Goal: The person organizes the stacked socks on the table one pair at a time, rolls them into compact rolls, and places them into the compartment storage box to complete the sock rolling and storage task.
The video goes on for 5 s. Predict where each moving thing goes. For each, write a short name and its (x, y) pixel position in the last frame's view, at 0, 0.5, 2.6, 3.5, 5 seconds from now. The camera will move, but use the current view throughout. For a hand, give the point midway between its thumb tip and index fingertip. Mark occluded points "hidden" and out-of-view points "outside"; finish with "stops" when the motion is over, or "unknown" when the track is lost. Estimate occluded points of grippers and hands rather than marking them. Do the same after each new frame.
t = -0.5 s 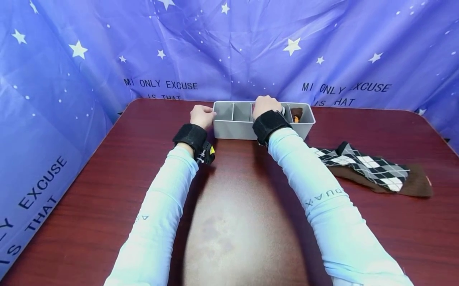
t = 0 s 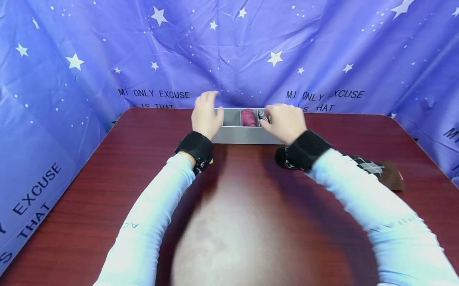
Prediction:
black, gray and white argyle socks: (354, 161) (336, 165) (265, 231) (267, 210) (259, 201)
left hand: (228, 103) (291, 162) unknown
right hand: (273, 120) (370, 171) (296, 273) (283, 237) (284, 250)

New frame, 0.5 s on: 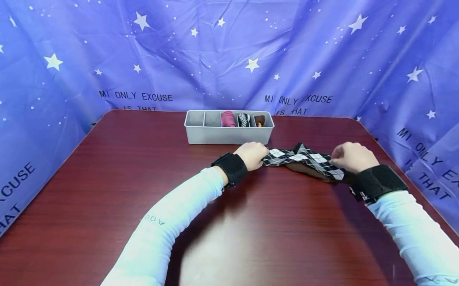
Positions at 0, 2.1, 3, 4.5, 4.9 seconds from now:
black, gray and white argyle socks: (305, 159) (241, 219) (241, 198) (235, 190) (233, 189)
right hand: (335, 165) (270, 256) (257, 223) (258, 236) (256, 231)

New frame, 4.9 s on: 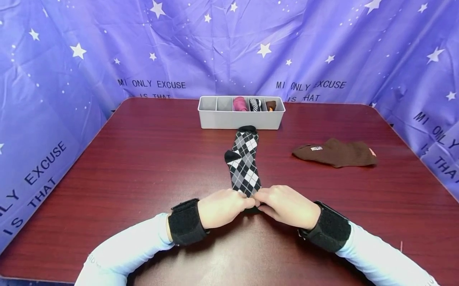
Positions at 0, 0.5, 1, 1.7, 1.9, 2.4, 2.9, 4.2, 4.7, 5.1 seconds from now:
black, gray and white argyle socks: (245, 168) (245, 169) (244, 174) (244, 172) (244, 172) (243, 173) (243, 172) (239, 172) (240, 172) (237, 175)

